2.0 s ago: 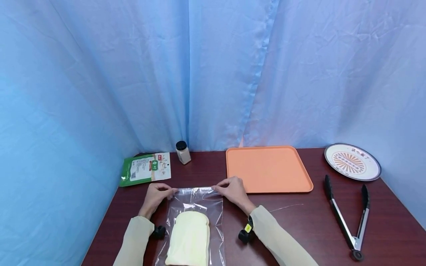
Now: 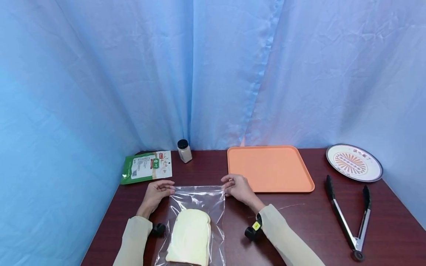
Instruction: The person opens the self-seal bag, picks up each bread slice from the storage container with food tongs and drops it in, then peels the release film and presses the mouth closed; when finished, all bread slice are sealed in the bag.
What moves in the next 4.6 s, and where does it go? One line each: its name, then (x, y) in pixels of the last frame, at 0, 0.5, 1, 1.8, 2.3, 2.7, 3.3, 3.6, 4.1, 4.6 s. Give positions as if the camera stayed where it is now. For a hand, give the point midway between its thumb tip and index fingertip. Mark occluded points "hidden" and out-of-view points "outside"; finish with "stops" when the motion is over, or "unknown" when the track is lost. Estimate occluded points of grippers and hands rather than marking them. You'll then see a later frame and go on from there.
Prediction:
right hand: (226, 185) (213, 176) (185, 189) (195, 188) (207, 185) (215, 182) (217, 184) (209, 185) (212, 184) (220, 181)

